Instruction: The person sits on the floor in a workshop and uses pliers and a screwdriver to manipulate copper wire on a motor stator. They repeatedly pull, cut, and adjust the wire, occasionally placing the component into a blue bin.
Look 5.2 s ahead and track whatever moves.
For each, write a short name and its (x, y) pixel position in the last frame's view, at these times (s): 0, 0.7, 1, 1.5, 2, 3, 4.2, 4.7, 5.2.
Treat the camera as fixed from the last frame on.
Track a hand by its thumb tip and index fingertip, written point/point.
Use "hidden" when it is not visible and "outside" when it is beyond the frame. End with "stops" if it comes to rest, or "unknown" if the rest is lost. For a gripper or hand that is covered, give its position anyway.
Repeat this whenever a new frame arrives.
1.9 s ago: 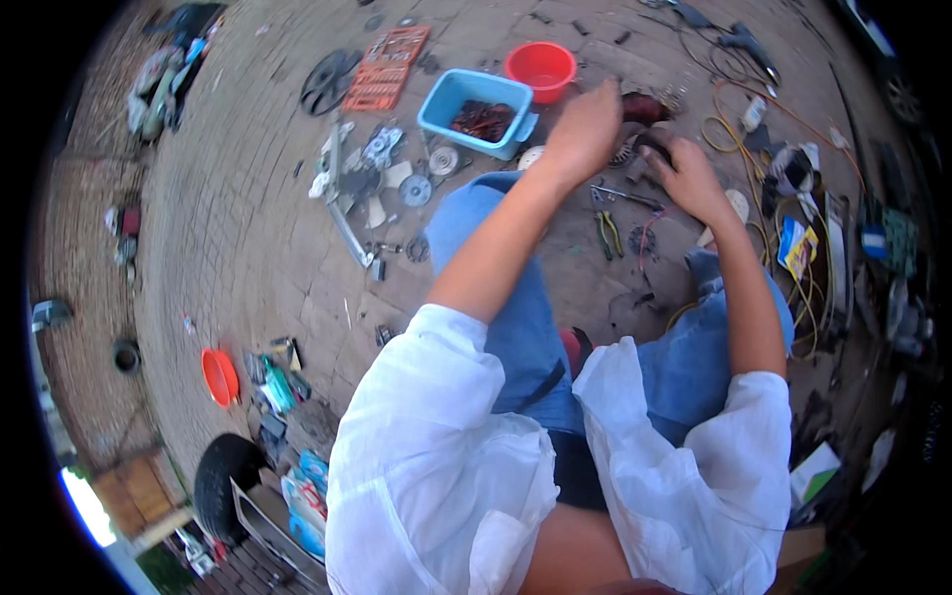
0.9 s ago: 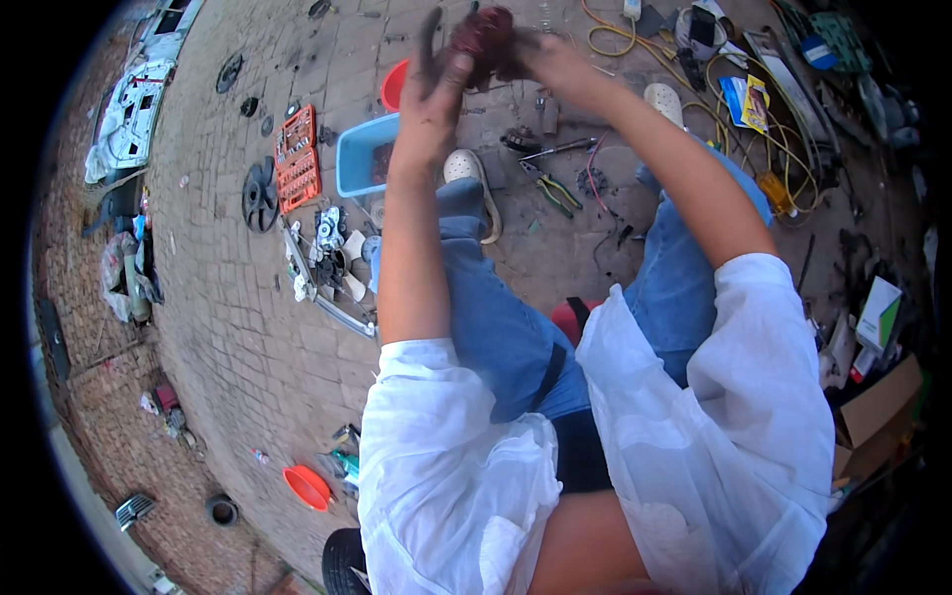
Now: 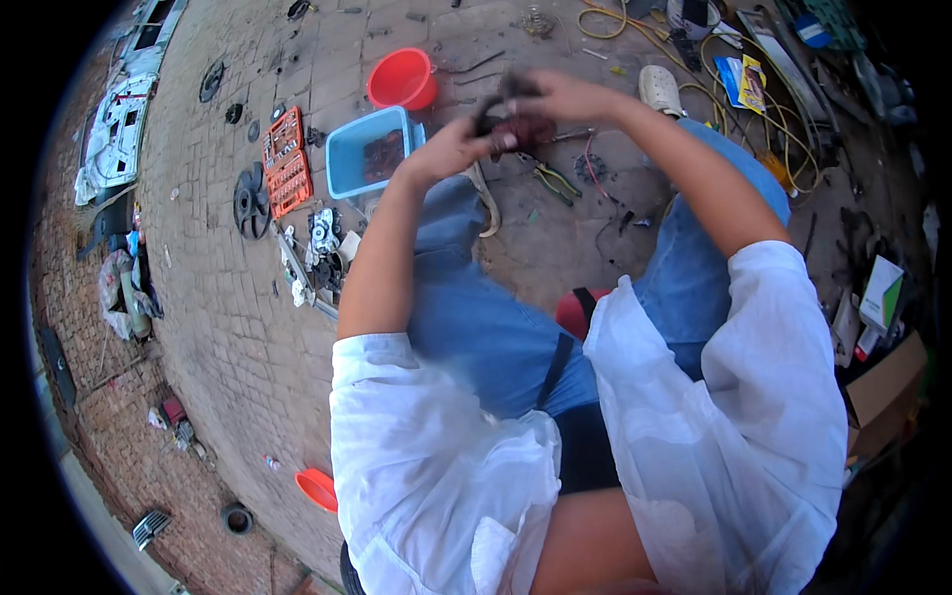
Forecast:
bundle of copper wire: (524, 131) (472, 107) (489, 152) (510, 121) (518, 148) (529, 89) (406, 14) (405, 5) (418, 0)
round black motor stator: hidden (505, 127) (505, 122) (520, 131) (528, 114) (542, 95) (542, 88) (528, 94) (522, 103)
left hand: (510, 142)/(507, 106) (462, 107)/(458, 76) (478, 153)/(483, 123) (504, 121)/(507, 115) (513, 150)/(518, 141) (523, 77)/(524, 72) (396, 27)/(408, 18) (413, 15)/(416, 22) (426, 13)/(424, 15)
right hand: (508, 109)/(498, 101) (490, 129)/(489, 125) (487, 132)/(485, 128) (495, 145)/(537, 130) (499, 126)/(536, 114) (513, 120)/(538, 96) (507, 112)/(550, 93) (501, 130)/(533, 88) (509, 130)/(513, 103)

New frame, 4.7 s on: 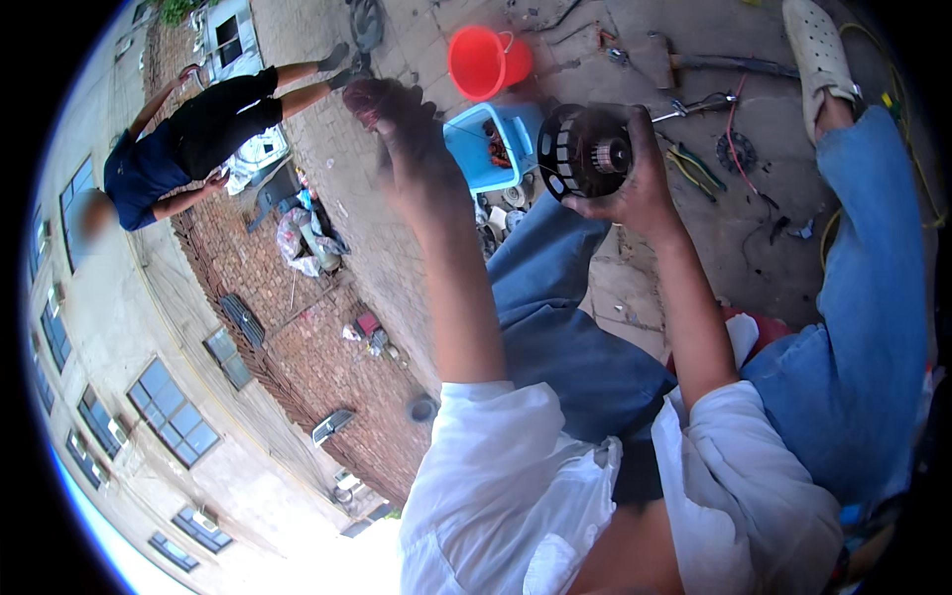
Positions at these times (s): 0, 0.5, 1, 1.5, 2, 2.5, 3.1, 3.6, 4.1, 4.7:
bundle of copper wire: (369, 101) (370, 101) (474, 105) (573, 125) (476, 100) (402, 101) (330, 137) (321, 142) (268, 249) hidden
round black motor stator: (586, 152) (588, 158) (610, 148) (640, 119) (604, 142) (564, 171) (633, 140) (573, 174) (647, 135) (665, 237)
left hand: (379, 125)/(406, 92) (383, 129)/(402, 93) (506, 133)/(432, 93) (571, 160)/(526, 95) (488, 134)/(427, 95) (414, 117)/(370, 97) (361, 140)/(300, 152) (338, 145)/(299, 151) (295, 238)/(254, 269) (246, 346)/(225, 341)
right hand: (571, 194)/(604, 116) (579, 195)/(592, 129) (606, 163)/(595, 132) (627, 128)/(638, 109) (605, 174)/(625, 107) (572, 200)/(569, 132) (621, 174)/(634, 108) (591, 200)/(568, 147) (618, 151)/(642, 126) (682, 278)/(657, 235)

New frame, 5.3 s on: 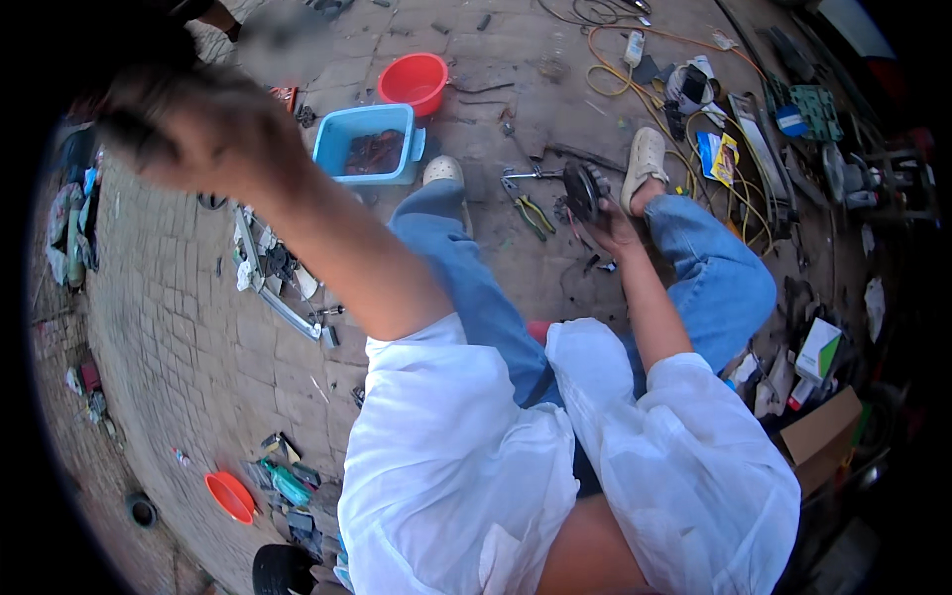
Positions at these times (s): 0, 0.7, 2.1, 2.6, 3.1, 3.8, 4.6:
bundle of copper wire: hidden (762, 78) (585, 156) (541, 117) (544, 234) (581, 154) (549, 93)
round black motor stator: (583, 193) (566, 214) (578, 193) (578, 193) (554, 193) (533, 198) (581, 176)
left hand: (143, 67)/(126, 45) (780, 97)/(752, 44) (572, 165)/(578, 136) (534, 127)/(533, 110) (535, 229)/(544, 200) (576, 154)/(574, 130) (532, 107)/(533, 70)
right hand: (597, 203)/(583, 177) (560, 230)/(584, 187) (582, 127)/(579, 118) (540, 187)/(535, 188) (543, 192)/(544, 186) (521, 216)/(545, 178) (557, 178)/(594, 158)

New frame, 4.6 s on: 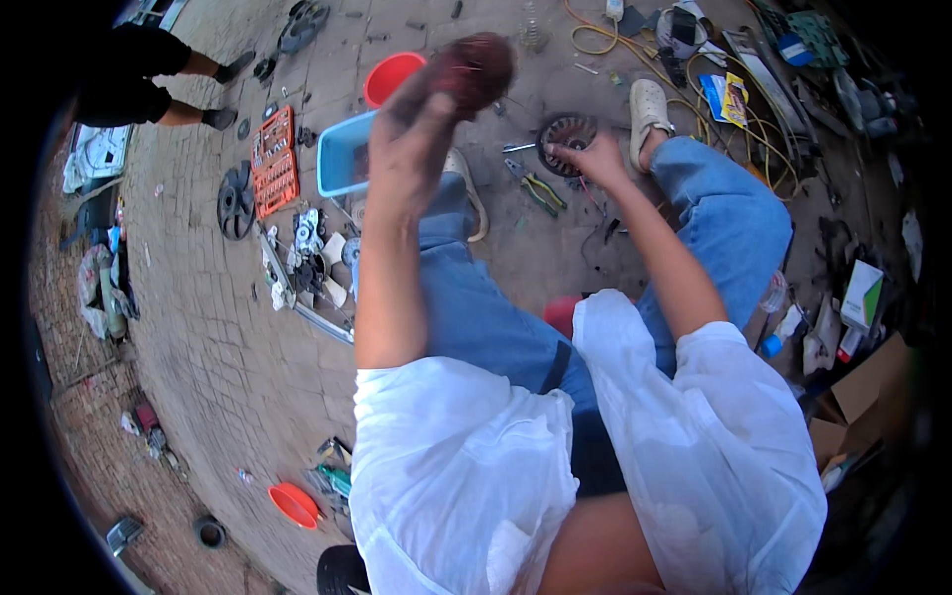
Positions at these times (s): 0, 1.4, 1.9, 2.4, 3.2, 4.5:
bundle of copper wire: (472, 74) (508, 174) (510, 169) (506, 165) (537, 159) (529, 165)
round black motor stator: (567, 144) (471, 156) stops
green and yellow pliers: (540, 190) hidden (538, 201) (524, 186) (521, 162) (515, 174)
left hand: (450, 95)/(456, 56) (492, 177)/(507, 168) (496, 170)/(511, 165) (491, 168)/(510, 160) (528, 163)/(542, 154) (516, 171)/(539, 156)
right hand: (544, 152)/(581, 124) (483, 147)/(485, 143) (534, 218)/(548, 202) (518, 188)/(524, 201) (512, 162)/(518, 174) (521, 190)/(529, 187)

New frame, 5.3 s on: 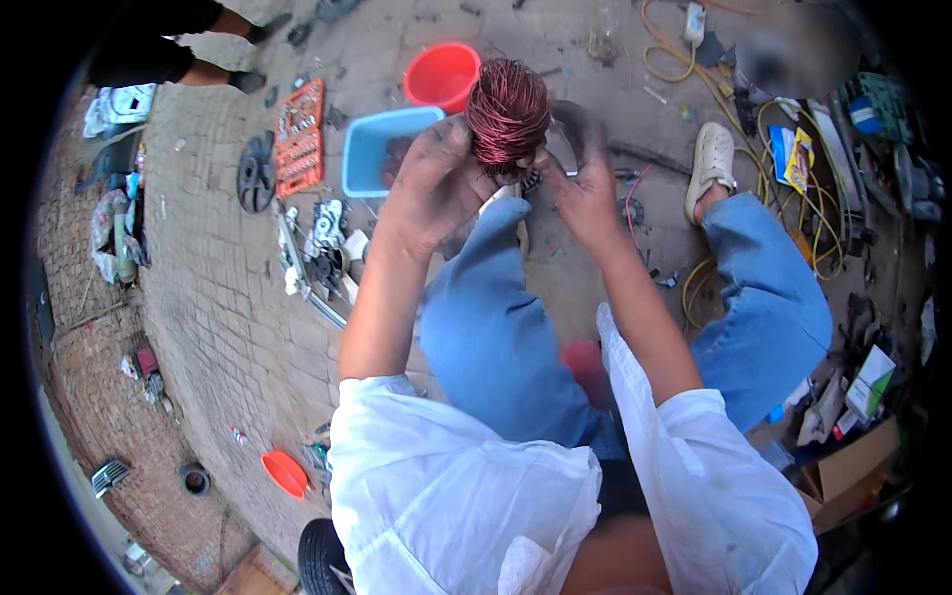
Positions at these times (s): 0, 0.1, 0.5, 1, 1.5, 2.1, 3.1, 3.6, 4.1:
bundle of copper wire: (507, 113) (494, 102) (519, 242) (621, 446) (643, 461) (616, 379) (547, 205) (504, 120) (500, 205)
left hand: (453, 128)/(507, 102) (416, 136)/(495, 103) (451, 295)/(487, 214) (603, 427)/(599, 397) (604, 590)/(629, 441) (626, 398)/(561, 357) (524, 227)/(510, 147) (498, 134)/(488, 110) (488, 205)/(502, 202)
right hand: (536, 148)/(560, 111) (527, 156)/(522, 123) (653, 328)/(652, 301) (677, 481)/(702, 467) (705, 426)/(707, 361) (655, 382)/(674, 346) (534, 180)/(557, 125) (593, 104)/(592, 107) (606, 219)/(618, 211)

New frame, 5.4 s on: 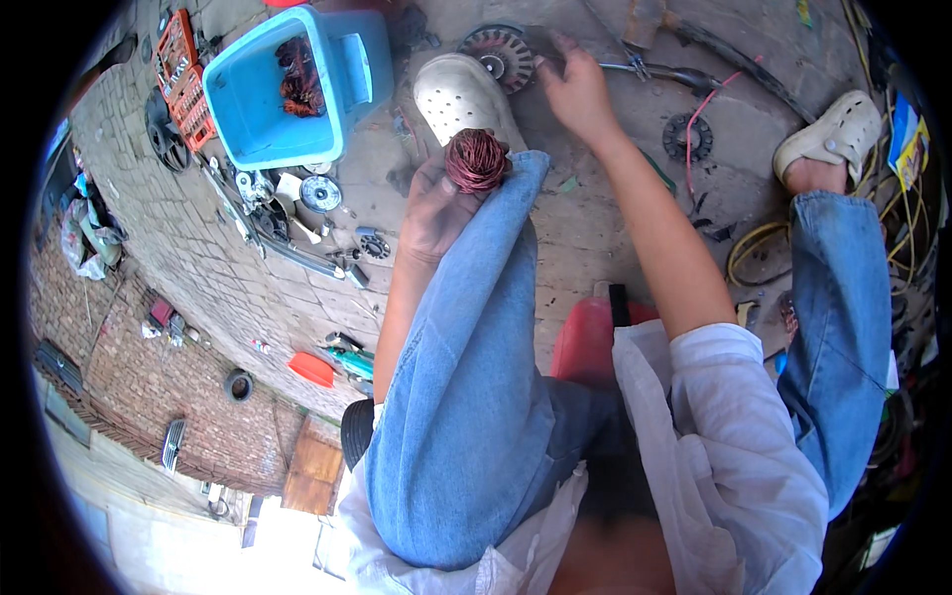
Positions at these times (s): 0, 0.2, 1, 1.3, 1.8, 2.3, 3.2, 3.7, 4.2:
bundle of copper wire: (476, 161) (477, 159) (475, 153) (476, 153) (478, 149) (478, 149) (452, 154) (451, 153) (454, 146)
black-handled screwdriver: (657, 71) (657, 71) (657, 71) (638, 75) (598, 102) (554, 130) (541, 116) (547, 111) (544, 120)
left hand: (449, 183)/(478, 138) (449, 181)/(477, 137) (447, 177)/(483, 135) (445, 176)/(483, 136) (446, 170)/(484, 132) (446, 171)/(482, 132) (420, 179)/(460, 136) stops
right hand: (536, 59)/(548, 32) (545, 68)/(554, 41) (611, 79)/(628, 55) (646, 89)/(661, 67) (611, 134)/(621, 116) (564, 154)/(572, 132) (549, 123)/(543, 107) (547, 120)/(544, 111) (548, 133)/(553, 139)

